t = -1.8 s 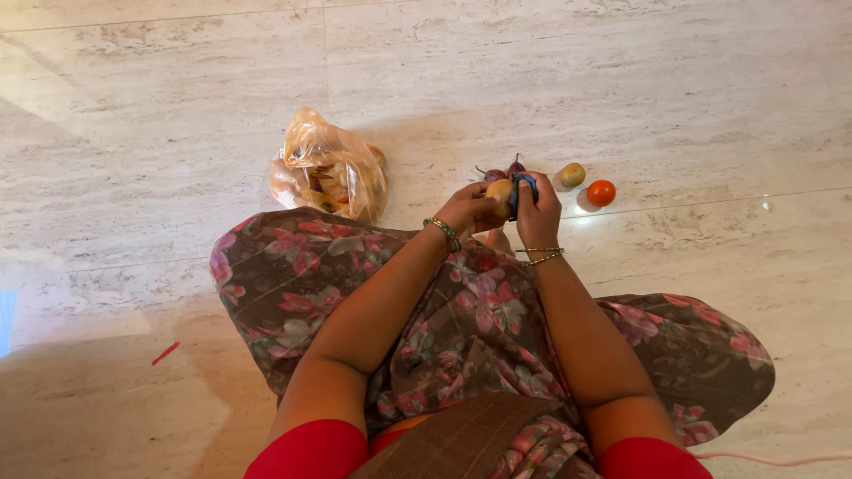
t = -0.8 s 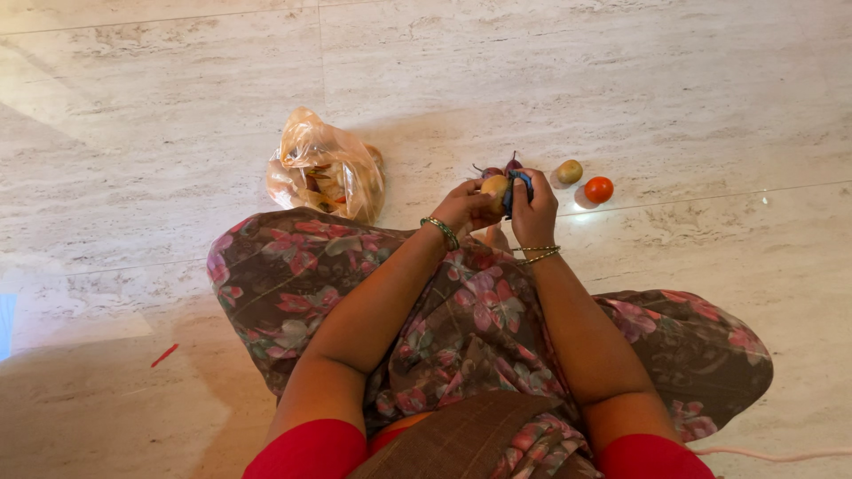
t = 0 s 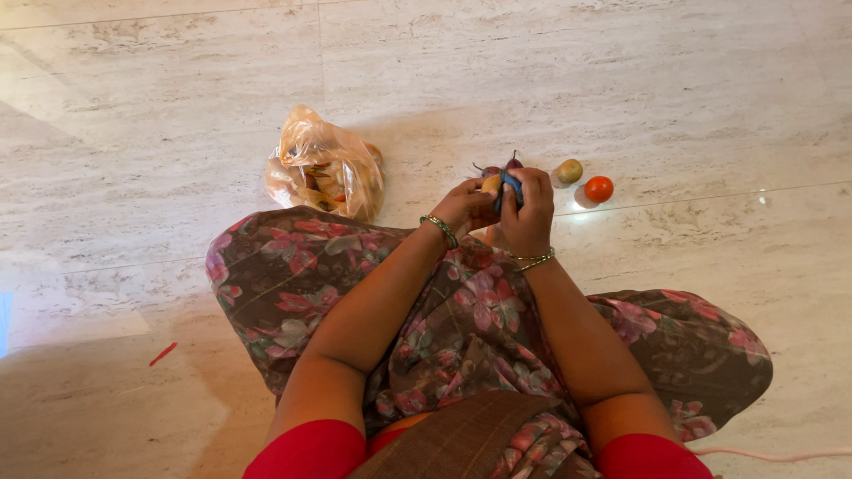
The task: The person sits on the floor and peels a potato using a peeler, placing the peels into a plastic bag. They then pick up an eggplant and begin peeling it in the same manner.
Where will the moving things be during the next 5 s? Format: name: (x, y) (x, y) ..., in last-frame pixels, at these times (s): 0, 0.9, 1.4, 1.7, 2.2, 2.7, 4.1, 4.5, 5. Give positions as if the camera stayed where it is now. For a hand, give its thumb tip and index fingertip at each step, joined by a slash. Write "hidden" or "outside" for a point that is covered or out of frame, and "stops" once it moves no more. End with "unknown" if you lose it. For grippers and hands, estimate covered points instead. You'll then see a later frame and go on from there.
large yellow-brown potato: (491, 188) (480, 174) (497, 192) (482, 177) (486, 179) (494, 187) (486, 183) (479, 174) (496, 191)
small blue cloth: (510, 188) (487, 191) (520, 183) (505, 189) (494, 191) (517, 183) (506, 185) (485, 190) (519, 180)
left hand: (491, 190)/(497, 183) (473, 179)/(481, 172) (493, 192)/(497, 181) (477, 177)/(480, 171) (484, 184)/(491, 178) (489, 186)/(494, 179) (481, 180)/(488, 173) (474, 177)/(482, 173) (492, 190)/(495, 181)
right hand: (508, 184)/(512, 172) (491, 202)/(490, 175) (522, 178)/(517, 167) (507, 186)/(508, 171) (501, 196)/(498, 174) (521, 180)/(515, 174) (509, 184)/(510, 166) (489, 203)/(486, 174) (517, 182)/(514, 166)

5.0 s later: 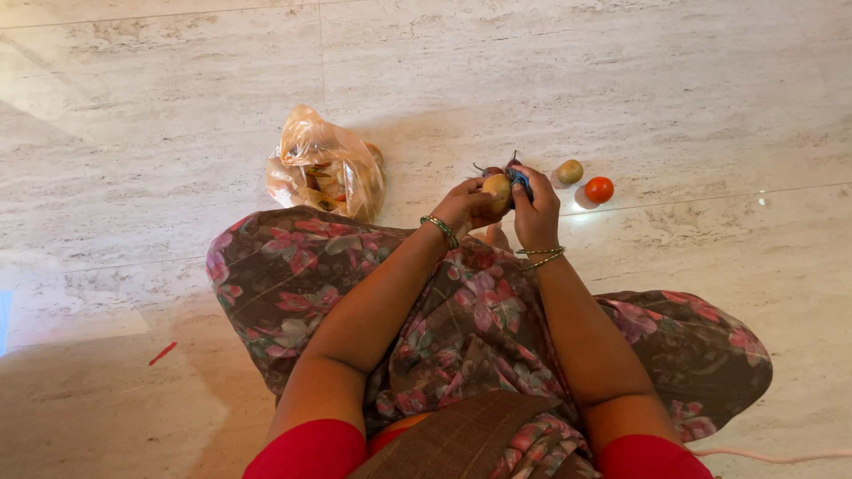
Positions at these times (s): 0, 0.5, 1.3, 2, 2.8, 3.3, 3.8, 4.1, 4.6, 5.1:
large yellow-brown potato: (497, 192) (478, 174) (487, 182) (488, 183) (480, 174) (495, 191) (477, 176) (482, 176) (496, 186) (478, 174)
small blue cloth: (519, 181) (486, 191) (511, 184) (503, 183) (490, 188) (519, 180) (495, 188) (487, 189) (521, 184) (493, 188)
left hand: (492, 191)/(495, 182) (472, 176)/(480, 172) (483, 181)/(485, 172) (490, 186)/(496, 180) (475, 178)/(482, 171) (491, 191)/(496, 180) (470, 176)/(476, 168) (478, 183)/(486, 173) (490, 187)/(493, 177) (469, 173)/(476, 169)
right hand: (517, 183)/(515, 167) (490, 202)/(489, 176) (509, 187)/(510, 169) (507, 193)/(505, 173) (496, 198)/(495, 174) (519, 183)/(517, 167) (495, 197)/(497, 173) (496, 199)/(492, 173) (522, 181)/(514, 169) (495, 197)/(495, 173)

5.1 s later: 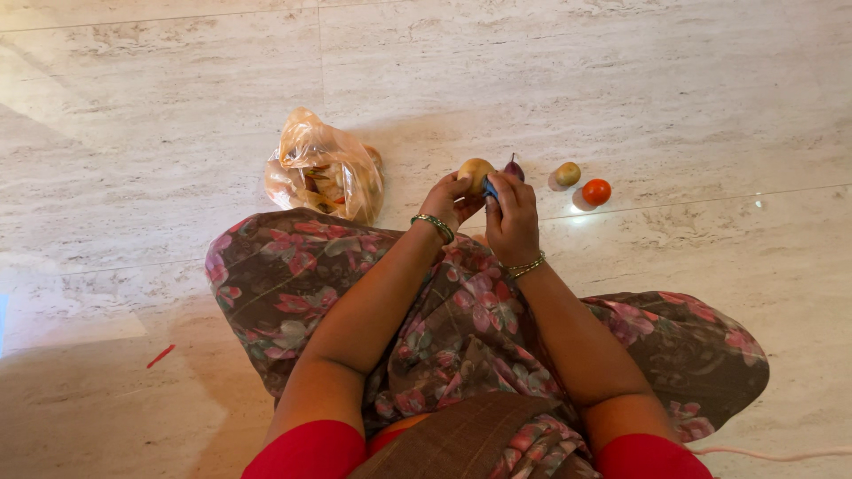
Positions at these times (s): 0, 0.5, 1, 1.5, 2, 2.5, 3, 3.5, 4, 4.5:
large yellow-brown potato: (475, 176) (494, 187) (481, 179) (485, 182) (486, 184) (481, 177) (493, 190) (477, 174) (491, 193) (475, 175)
small blue cloth: (490, 189) (518, 183) (504, 186) (501, 186) (510, 186) (493, 189) (515, 184) (488, 189) (515, 180) (491, 187)
left hand: (466, 175)/(473, 171) (484, 185)/(492, 179) (478, 182)/(480, 174) (486, 186)/(492, 180) (485, 182)/(489, 175) (480, 182)/(489, 175) (487, 186)/(495, 178) (472, 178)/(482, 171) (488, 191)/(499, 181) (467, 173)/(475, 168)
right hand: (491, 199)/(491, 175) (519, 182)/(514, 170) (501, 190)/(502, 171) (503, 194)/(502, 173) (511, 185)/(507, 170) (496, 197)/(496, 174) (515, 184)/(511, 169) (491, 198)/(493, 174) (515, 182)/(513, 166) (492, 197)/(494, 174)

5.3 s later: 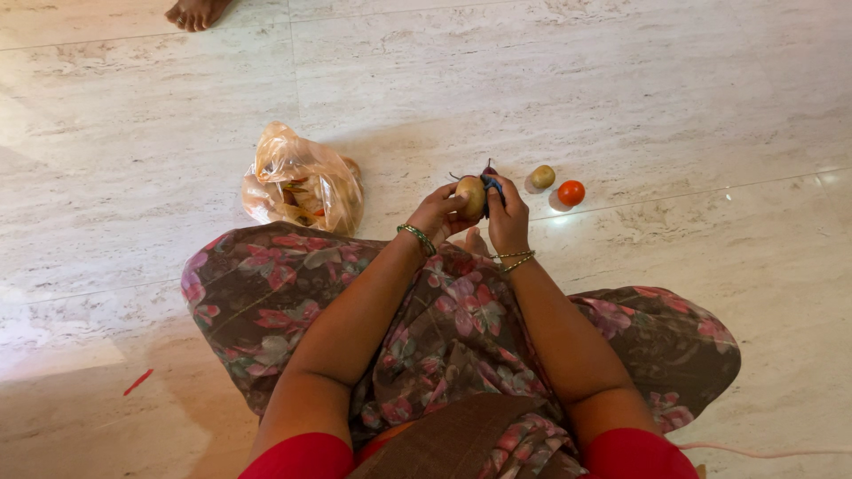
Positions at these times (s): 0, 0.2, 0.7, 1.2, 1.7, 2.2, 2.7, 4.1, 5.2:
large yellow-brown potato: (470, 196) (460, 188) (466, 194) (459, 187) (469, 199) (453, 184) (466, 196) (458, 187) (458, 185)
small blue cloth: (491, 188) (481, 193) (482, 190) (478, 192) (488, 188) (463, 196) (488, 189) (470, 195) (465, 197)
left hand: (465, 192)/(470, 185) (454, 184)/(462, 179) (465, 195)/(471, 187) (453, 183)/(461, 178) (466, 195)/(474, 187) (447, 186)/(456, 179) (459, 195)/(467, 185) (455, 191)/(465, 183) (453, 190)/(464, 182)
right hand: (491, 188)/(488, 176) (480, 195)/(481, 178) (481, 196)/(482, 176) (479, 196)/(480, 178) (488, 192)/(487, 173) (468, 208)/(467, 182) (488, 190)/(486, 174) (475, 203)/(473, 179) (471, 207)/(469, 183)

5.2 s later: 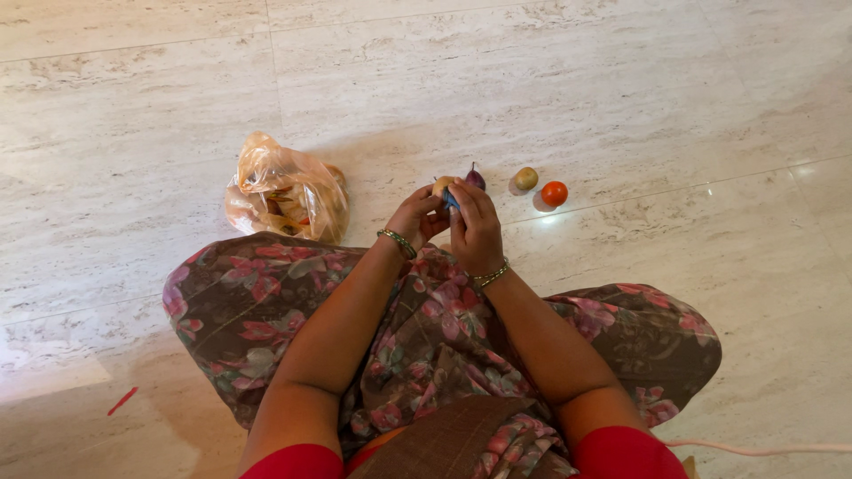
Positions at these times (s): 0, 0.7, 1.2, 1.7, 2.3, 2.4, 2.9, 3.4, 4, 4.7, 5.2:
large yellow-brown potato: (443, 188) (438, 185) (450, 200) (440, 187) (440, 185) (441, 183) (453, 197) (448, 194) (442, 189) (457, 200) (448, 195)
small blue cloth: (450, 200) (448, 201) (470, 191) (447, 197) (449, 200) (442, 202) (475, 190) (459, 194) (457, 200) (478, 192) (457, 197)
right hand: (456, 209)/(453, 186) (454, 210)/(451, 186) (471, 192)/(468, 177) (455, 205)/(451, 182) (453, 211)/(451, 188) (450, 211)/(446, 189) (475, 192)/(471, 177) (463, 203)/(460, 181) (459, 207)/(460, 184) (478, 193)/(473, 179) (463, 206)/(457, 185)

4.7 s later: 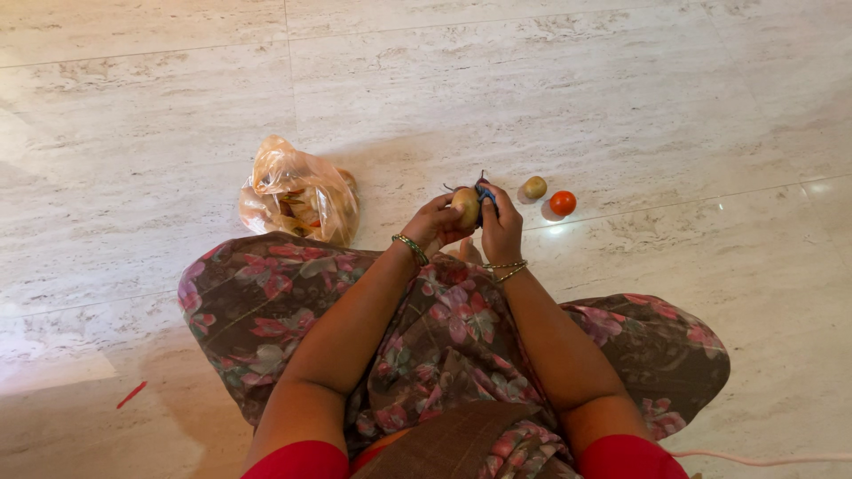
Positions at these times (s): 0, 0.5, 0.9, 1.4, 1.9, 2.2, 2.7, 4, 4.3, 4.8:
large yellow-brown potato: (465, 205) (456, 199) (464, 204) (452, 195) (465, 208) (452, 196) (458, 203) (464, 210) (449, 196) (462, 209)
small blue cloth: (486, 197) (465, 202) (484, 200) (456, 208) (484, 199) (471, 205) (466, 202) (484, 200) (464, 206) (472, 199)
left hand: (459, 204)/(465, 196) (454, 205)/(463, 195) (457, 201)/(464, 195) (451, 201)/(459, 193) (459, 207)/(466, 197) (445, 193)/(453, 187) (456, 209)/(463, 198) (460, 207)/(466, 196) (442, 194)/(451, 188) (462, 212)/(469, 202)
right hand: (487, 198)/(482, 185) (471, 210)/(466, 190) (485, 198)/(478, 185) (463, 218)/(459, 195) (485, 199)/(480, 185) (471, 208)/(471, 188) (473, 210)/(469, 188) (485, 199)/(477, 189) (466, 212)/(466, 190) (478, 203)/(472, 188)

